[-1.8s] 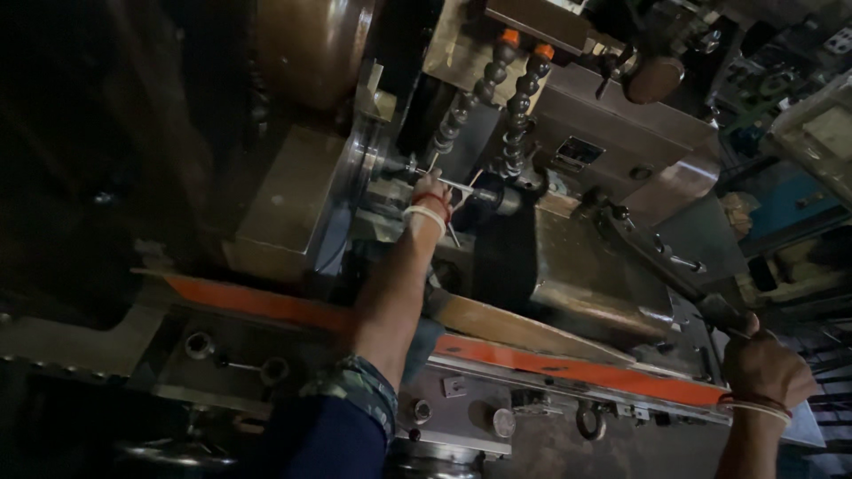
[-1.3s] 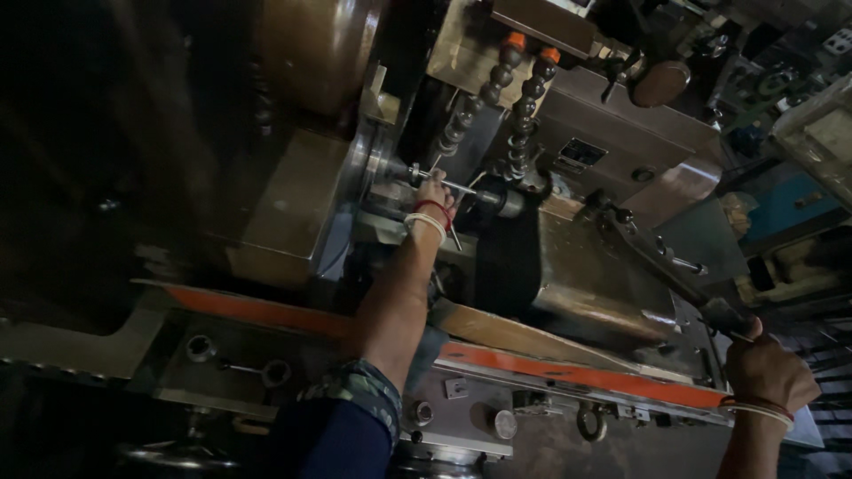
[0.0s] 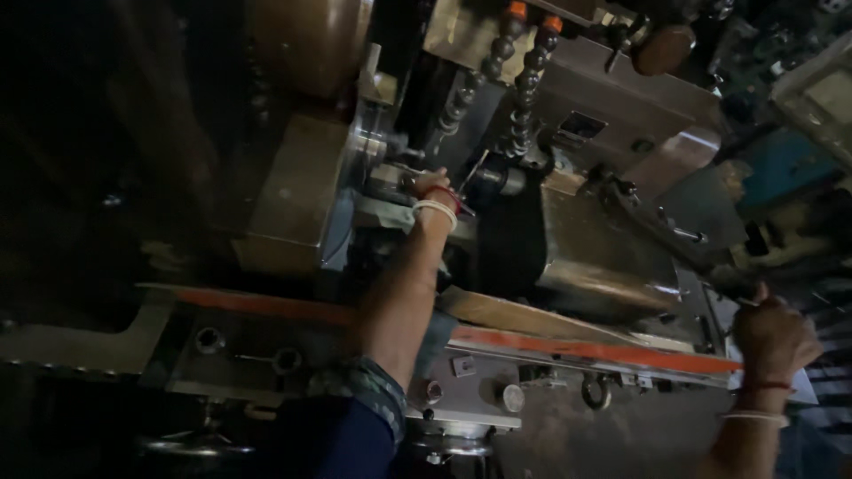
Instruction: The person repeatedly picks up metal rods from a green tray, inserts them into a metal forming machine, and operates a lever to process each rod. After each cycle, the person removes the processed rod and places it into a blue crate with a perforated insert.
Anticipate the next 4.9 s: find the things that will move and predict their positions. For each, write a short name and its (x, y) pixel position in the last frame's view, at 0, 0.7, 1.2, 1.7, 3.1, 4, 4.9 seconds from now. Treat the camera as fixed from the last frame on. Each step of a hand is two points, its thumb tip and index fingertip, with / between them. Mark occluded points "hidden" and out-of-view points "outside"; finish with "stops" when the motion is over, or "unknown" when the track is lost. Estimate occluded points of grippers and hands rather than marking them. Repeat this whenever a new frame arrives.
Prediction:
shiny metal rod: (433, 177) (439, 176) (433, 172) (431, 173) outside outside outside
shiny metal rod: (462, 206) (436, 165) (449, 163) (448, 163) (377, 228) hidden hidden
small metal drive clamp: hidden (396, 175) (398, 175) (398, 176) outside outside hidden
small metal drive clamp: hidden (413, 155) (416, 153) (414, 154) (324, 202) hidden hidden
left hand: (439, 175)/(441, 170) (417, 149)/(423, 149) (418, 150)/(428, 149) (417, 144)/(426, 146) outside outside outside
right hand: (758, 284)/(762, 317) (769, 273)/(770, 298) (750, 303)/(755, 318) (748, 293)/(758, 317) (62, 473)/outside outside outside

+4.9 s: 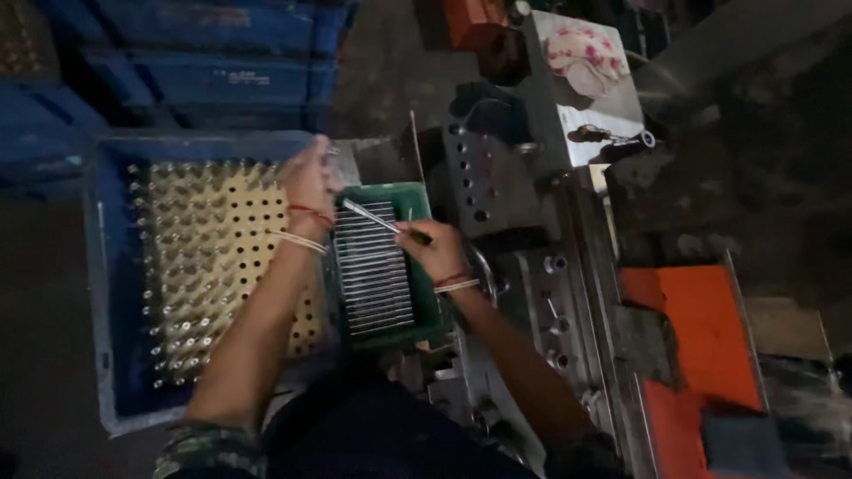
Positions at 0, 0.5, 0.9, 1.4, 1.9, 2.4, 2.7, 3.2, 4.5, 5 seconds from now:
shiny metal rod: (377, 220) (366, 240) hidden hidden hidden hidden hidden hidden hidden hidden
shiny metal rod: hidden hidden hidden (325, 208) (363, 252) (347, 263) (413, 283) (458, 313) (507, 330) (389, 290)
small metal drive clamp: hidden hidden hidden (284, 185) (324, 217) (359, 245) (379, 261) (460, 263) (494, 289) (398, 259)
left hand: (324, 138)/(330, 158) (219, 221)/(227, 242) (239, 187)/(236, 190) (311, 190)/(300, 196) (368, 209)/(368, 235) (352, 228)/(358, 241) (388, 238)/(396, 250) (462, 261)/(468, 266) (531, 295)/(513, 309) (418, 242)/(420, 243)
right hand: (395, 238)/(398, 225) (363, 246)/(365, 243) (361, 259)/(366, 255) (382, 240)/(386, 225) (377, 289)/(380, 282) (385, 299)/(384, 290) (431, 296)/(431, 288) (457, 338)/(473, 325) (518, 344)/(510, 373) (501, 467)/(504, 468)

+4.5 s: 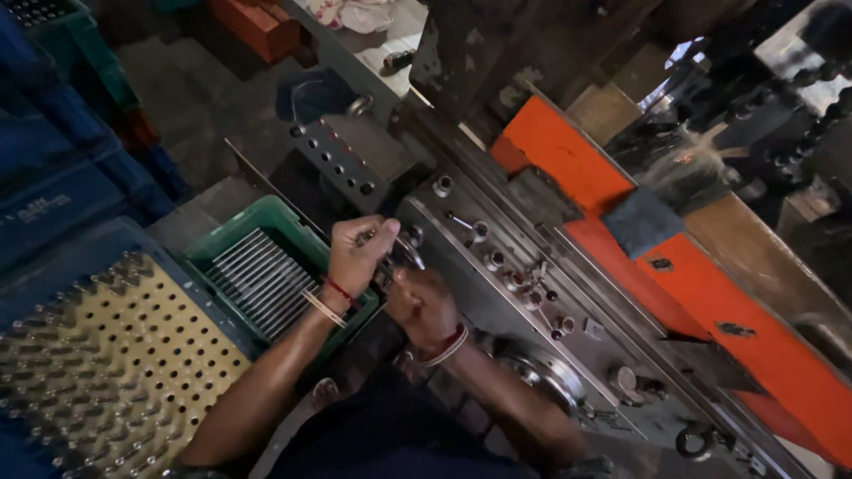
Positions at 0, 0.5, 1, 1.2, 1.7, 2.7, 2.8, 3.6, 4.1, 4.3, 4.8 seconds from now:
shiny metal rod: hidden hidden hidden hidden hidden (697, 159) (697, 159) (688, 163) (688, 172) (670, 167) (680, 161)
shiny metal rod: (390, 263) (303, 304) (552, 142) (651, 142) (657, 170) (665, 209) (666, 208) (660, 213) (676, 208) (674, 206) (682, 168)
small metal drive clamp: (365, 238) (299, 272) hidden hidden hidden (667, 134) (667, 134) hidden hidden hidden (666, 142)
small metal drive clamp: hidden hidden hidden hidden hidden hidden hidden (662, 144) (666, 148) (660, 148) (644, 150)
left hand: (391, 222)/(388, 244) (302, 246)/(305, 246) (607, 76)/(607, 82) (711, 81)/(708, 87) (683, 183)/(675, 193) (702, 140)/(701, 157) (702, 138)/(702, 151) (687, 139)/(696, 158) (676, 140)/(684, 147) (662, 147)/(668, 151) (674, 135)/(674, 140)
right hand: (404, 268)/(415, 296) (502, 378)/(506, 377) (850, 380)/outside outside outside outside outside outside outside outside outside

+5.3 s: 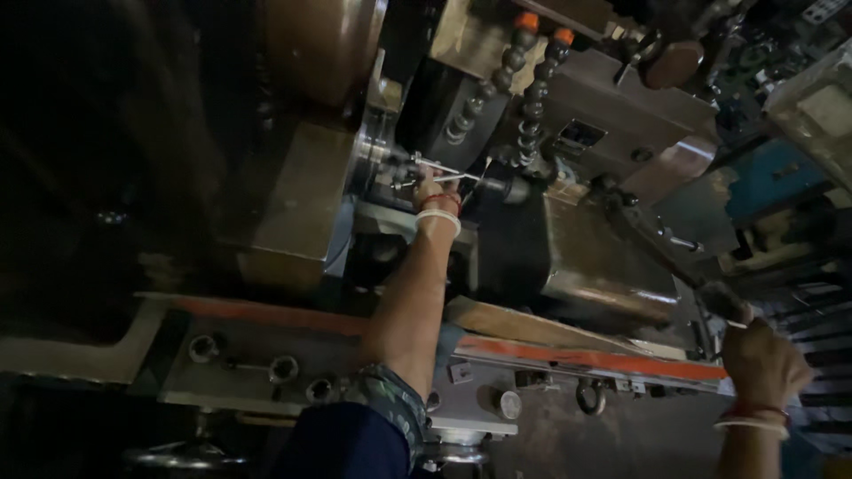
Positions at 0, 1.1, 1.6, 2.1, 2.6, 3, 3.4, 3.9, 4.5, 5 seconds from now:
shiny metal rod: (438, 178) outside outside outside outside outside hidden hidden hidden hidden
shiny metal rod: (451, 169) (426, 200) (426, 200) hidden hidden hidden hidden hidden hidden hidden
small metal drive clamp: (417, 158) (356, 199) (356, 199) hidden hidden hidden hidden hidden hidden hidden
small metal drive clamp: (402, 185) hidden outside outside outside outside outside outside outside outside
left hand: (417, 155)/(426, 155) (21, 399)/(40, 393) outside outside outside outside outside outside outside outside
right hand: (736, 306)/(753, 320) (221, 414)/(233, 403) outside outside outside outside outside outside outside outside

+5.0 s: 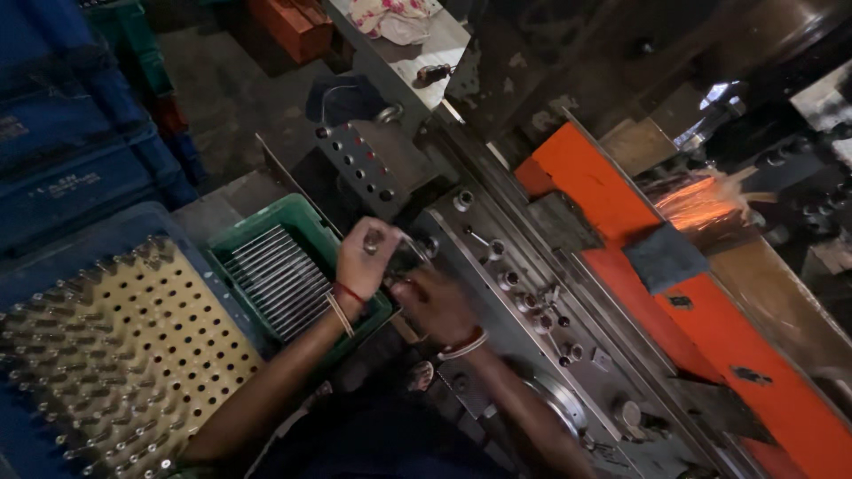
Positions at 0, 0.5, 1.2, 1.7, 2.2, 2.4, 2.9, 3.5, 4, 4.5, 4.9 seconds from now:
shiny metal rod: (387, 273) (348, 314) (395, 288) (295, 314) (568, 181) (682, 182) hidden hidden hidden (694, 251) (701, 246)
small metal drive clamp: (373, 241) (373, 254) (380, 258) (294, 280) hidden hidden hidden hidden hidden hidden hidden
left hand: (393, 233)/(391, 234) (397, 244)/(394, 269) (412, 253)/(410, 261) (305, 250)/(306, 255) (607, 129)/(608, 132) (730, 131)/(726, 135) (723, 203)/(718, 212) (710, 235)/(695, 246) (708, 235)/(692, 244) (750, 193)/(744, 207) (725, 185)/(733, 202)
right hand: (399, 287)/(404, 285) (420, 289)/(417, 278) (396, 305)/(427, 322) (504, 391)/(511, 396) (785, 447)/(795, 445) outside outside outside outside outside outside

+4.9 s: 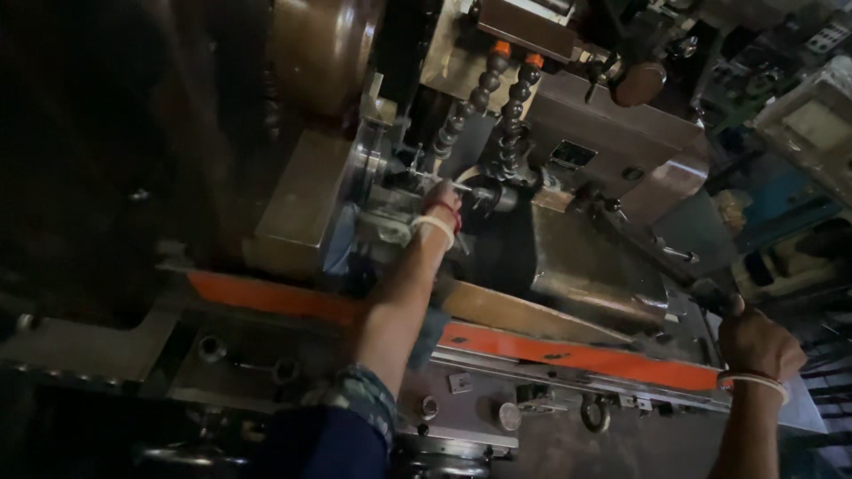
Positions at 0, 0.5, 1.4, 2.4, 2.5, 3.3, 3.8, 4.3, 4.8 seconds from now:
long dark machine lever: (663, 254) (659, 260) (663, 267) (659, 267) (663, 267) (661, 270) (655, 261) (623, 288) (623, 288)
shiny metal rod: (450, 182) (450, 182) (448, 188) (437, 203) (432, 203) (433, 195) (429, 197) (291, 326) outside
shiny metal rod: (461, 239) (455, 235) (452, 237) (460, 223) (457, 227) (444, 189) stops
small metal drive clamp: (414, 169) (414, 169) (417, 173) hidden hidden (397, 198) (394, 192) hidden hidden
left hand: (441, 172)/(458, 182) (439, 166)/(448, 174) (435, 165)/(448, 169) (454, 210)/(448, 200) (452, 216)/(447, 202) (420, 168)/(431, 168) (426, 178)/(423, 156) (363, 245)/(357, 241) (49, 428)/(60, 451)
right hand: (738, 291)/(746, 317) (738, 299)/(747, 326) (740, 306)/(751, 331) (732, 309)/(747, 340) (741, 298)/(753, 328) (737, 310)/(746, 341) (724, 331)/(732, 330) (283, 392)/(278, 368) (161, 442)/(170, 439)

